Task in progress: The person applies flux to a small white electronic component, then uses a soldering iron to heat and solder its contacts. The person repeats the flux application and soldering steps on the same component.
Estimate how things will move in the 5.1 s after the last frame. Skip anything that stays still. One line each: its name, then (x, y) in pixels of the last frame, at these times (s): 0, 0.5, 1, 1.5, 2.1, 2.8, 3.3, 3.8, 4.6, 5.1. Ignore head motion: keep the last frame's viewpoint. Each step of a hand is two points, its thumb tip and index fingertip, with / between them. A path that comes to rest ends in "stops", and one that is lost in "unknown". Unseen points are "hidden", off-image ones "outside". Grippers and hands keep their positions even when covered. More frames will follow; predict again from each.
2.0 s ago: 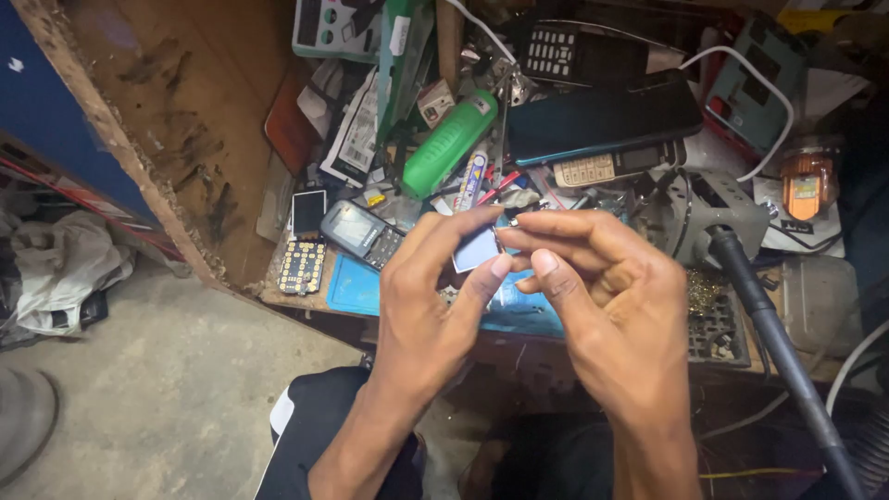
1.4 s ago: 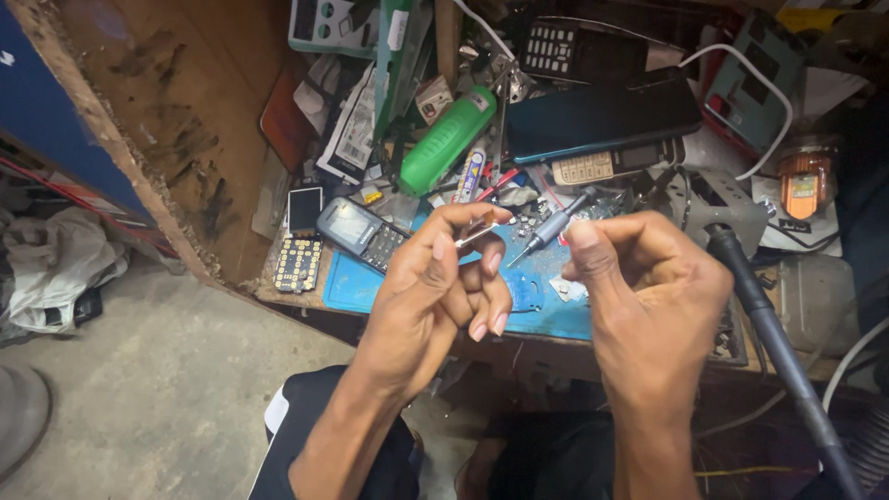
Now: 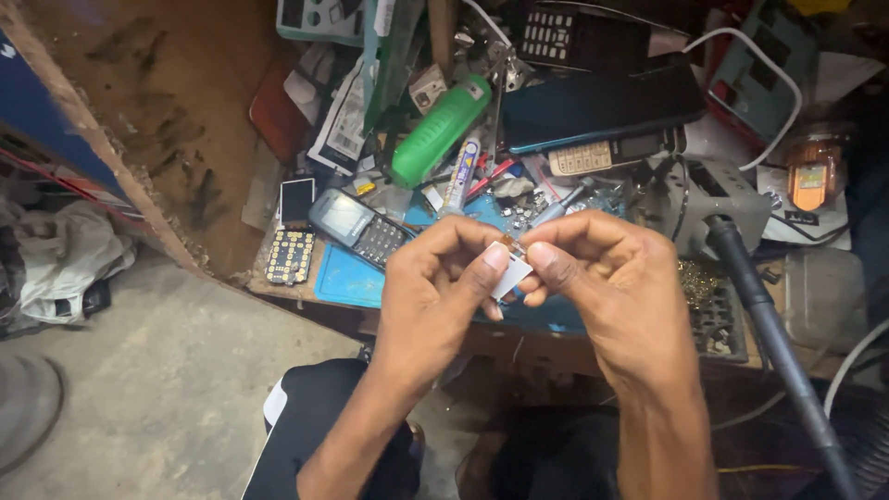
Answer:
small white-backed LCD screen: (508, 274) (507, 282) (517, 289) (460, 243) (504, 239) (479, 247) (475, 294) (483, 276) (500, 254) (486, 259)
left hand: (501, 249)/(509, 250) (504, 253)/(510, 260) (514, 260)/(522, 267) (449, 220)/(454, 213) (512, 268)/(520, 234) (487, 283)/(451, 192) (468, 314)/(455, 218) (469, 300)/(457, 247) (437, 287)/(421, 234) (420, 276)/(403, 242)
right hand: (531, 248)/(526, 240) (538, 243)/(525, 237) (538, 248)/(529, 252) (579, 237)/(610, 201) (545, 232)/(535, 212) (521, 252)/(519, 225) (486, 285)/(478, 240) (502, 264)/(507, 249) (505, 257)/(491, 208) (496, 255)/(480, 212)

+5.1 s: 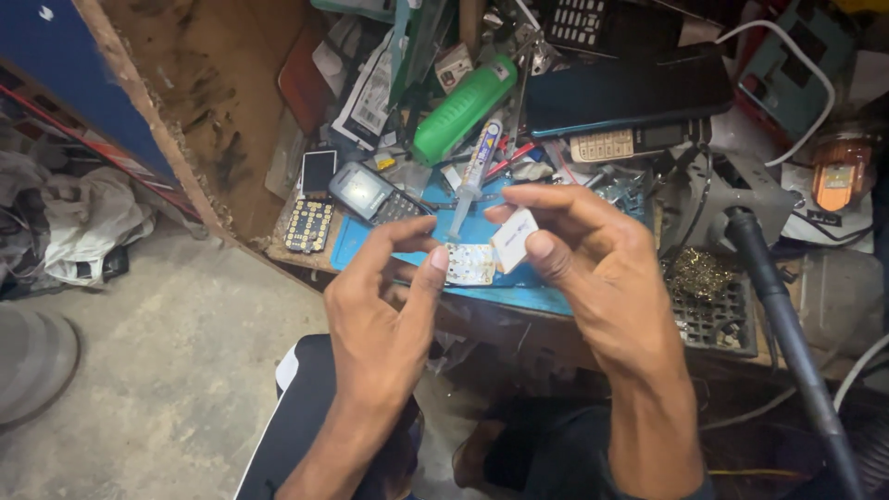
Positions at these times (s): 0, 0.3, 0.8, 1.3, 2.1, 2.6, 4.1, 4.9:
small white-backed LCD screen: (514, 240) (538, 230) (573, 239) (601, 257) (527, 263) (556, 263) (620, 250) (565, 264)
blue and white phone circuit board: (485, 265) (486, 265) (491, 267) (480, 273) (470, 222) (490, 278) (500, 269) (503, 272)
flux syringe with purple label: (478, 162) (478, 162) (478, 162) (478, 162) (478, 162) (478, 162) (482, 153) (468, 147)
left hand: (445, 255)/(430, 221) (453, 296)/(410, 217) (460, 305)/(417, 219) (451, 311)/(371, 256) (474, 285)/(382, 240) (407, 254)/(406, 210) (464, 204)/(452, 171) (521, 276)/(517, 222)
right hand: (526, 236)/(510, 194) (552, 216)/(536, 188) (600, 191)/(547, 214) (556, 221)/(540, 235) (498, 230)/(489, 229) (505, 256)/(487, 256) (591, 221)/(569, 207) (530, 275)/(534, 249)

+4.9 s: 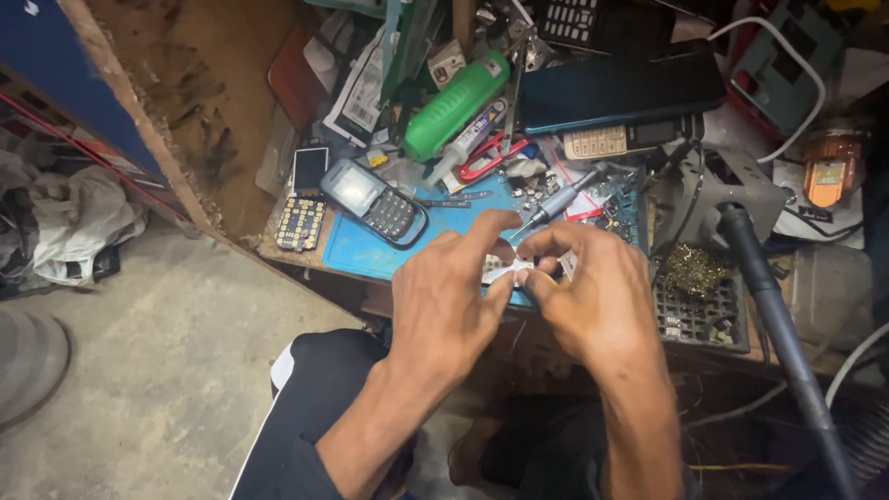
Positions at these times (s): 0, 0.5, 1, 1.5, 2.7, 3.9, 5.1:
small white-backed LCD screen: (563, 262) (555, 228) (488, 238) (454, 234) (459, 240) (540, 222) (503, 256)
blue and white phone circuit board: (500, 271) (490, 269) (477, 277) (477, 277) (477, 277) (479, 273) (471, 279)
left hand: (518, 275)/(514, 220) (489, 259)/(471, 208) (495, 272)/(466, 212) (472, 257)/(453, 203) (456, 245)/(447, 213) (463, 297)/(439, 187) (453, 303)/(412, 245)
right hand: (527, 273)/(531, 247) (576, 227)/(541, 169) (506, 231)/(465, 186) (486, 255)/(473, 209) (473, 272)/(470, 221) (518, 252)/(537, 182) (497, 267)/(501, 223)

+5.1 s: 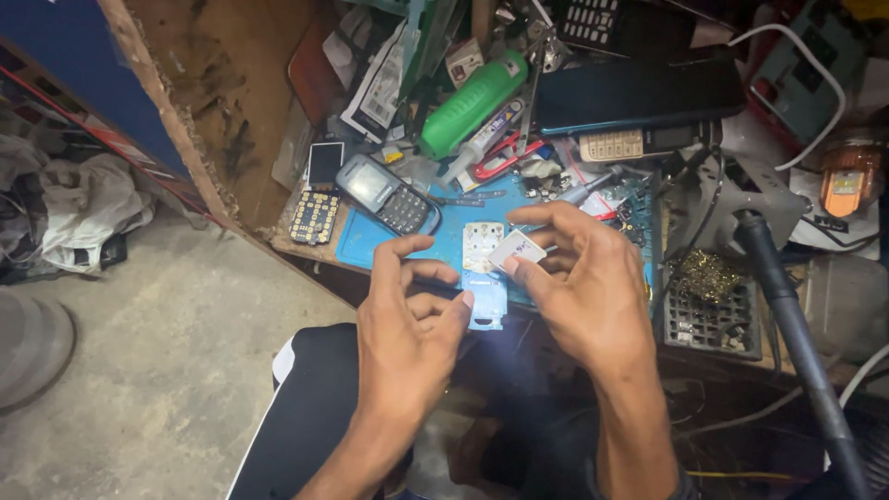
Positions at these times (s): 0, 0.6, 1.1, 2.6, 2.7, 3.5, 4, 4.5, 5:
small white-backed LCD screen: (517, 253) (502, 253) (511, 249) (509, 264) (510, 268) (445, 227) (431, 227) (433, 230) (408, 225)
blue and white phone circuit board: (483, 275) (490, 271) (495, 276) (533, 287) (533, 287) (506, 265) (490, 268) (483, 263) (483, 263)
left hand: (465, 298)/(425, 239) (465, 294)/(428, 254) (485, 307)/(441, 264) (502, 278)/(515, 231) (500, 287)/(508, 229) (455, 245)/(433, 188) (443, 242)/(413, 182) (440, 240)/(421, 189) (409, 226)/(389, 194)
right hand: (510, 264)/(515, 220) (512, 264)/(511, 227) (517, 258)/(514, 231) (524, 250)/(550, 232) (519, 255)/(552, 232) (511, 294)/(533, 241) (502, 296)/(502, 238) (571, 235)/(561, 210) (519, 211)/(502, 170)

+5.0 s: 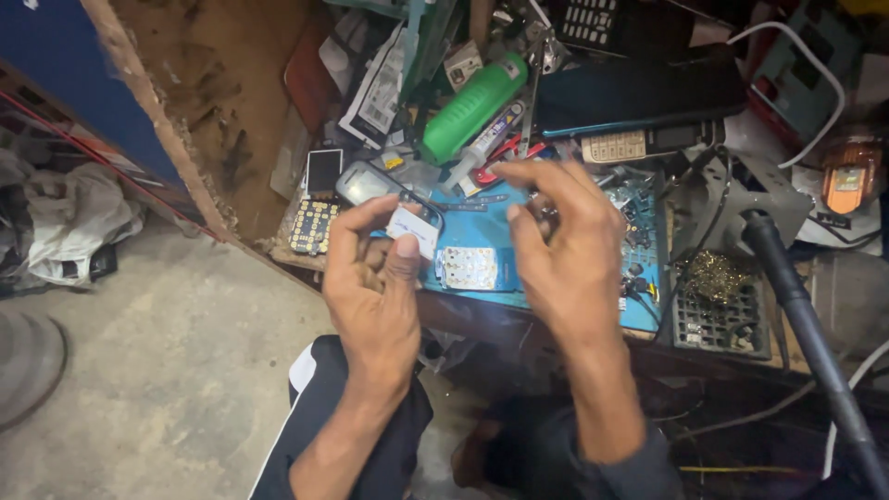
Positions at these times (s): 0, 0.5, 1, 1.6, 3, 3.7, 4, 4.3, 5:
small white-backed LCD screen: (413, 232) (420, 236) (427, 238) (434, 256) (482, 293) (453, 274) (468, 298) (482, 341) (490, 344)
flux syringe with purple label: (488, 140) (463, 166) (513, 134) (568, 230) (586, 263) (594, 270) (616, 293) (593, 324) (588, 333)
left hand: (414, 234)/(392, 202) (429, 245)/(392, 203) (431, 244)/(400, 203) (413, 254)/(434, 193) (448, 298)/(493, 251) (421, 258)/(462, 233) (464, 278)/(486, 260) (495, 309)/(500, 274) (498, 319)/(497, 270)
right hand: (522, 216)/(505, 175) (477, 172)/(470, 154) (510, 137)/(522, 120) (636, 236)/(597, 197) (521, 304)/(564, 266) (702, 348)/(604, 239) (782, 362)/(636, 331) (750, 394)/(601, 359) (715, 393)/(597, 357)

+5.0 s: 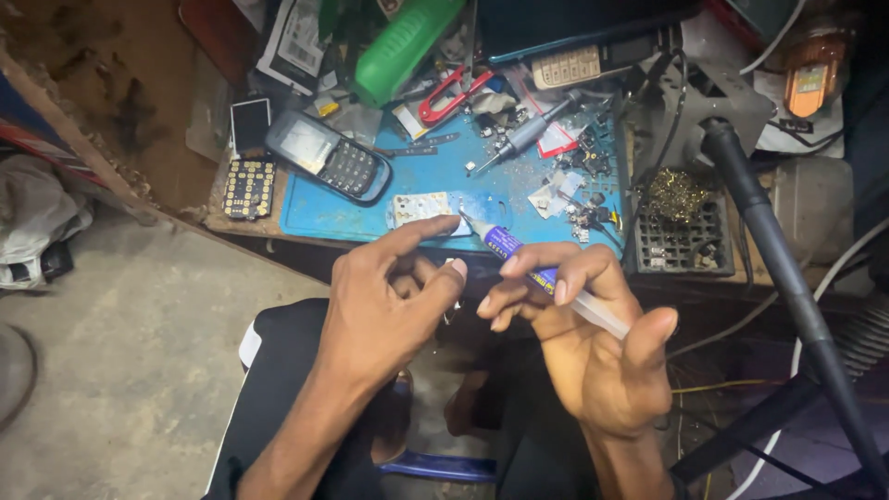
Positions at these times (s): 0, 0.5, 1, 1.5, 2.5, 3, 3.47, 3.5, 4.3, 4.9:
flux syringe with purple label: (542, 272) (545, 272) (543, 273) (539, 271) (542, 276) (534, 273) (529, 279) (527, 278) (523, 269) (522, 268)
right hand: (680, 320)/(559, 298) (702, 312)/(563, 319) (688, 301)/(572, 332) (673, 296)/(568, 343) (689, 303)/(574, 345) (664, 308)/(558, 343) (654, 322)/(547, 350) (652, 322)/(545, 349) (630, 320)/(537, 344) (631, 306)/(543, 340)

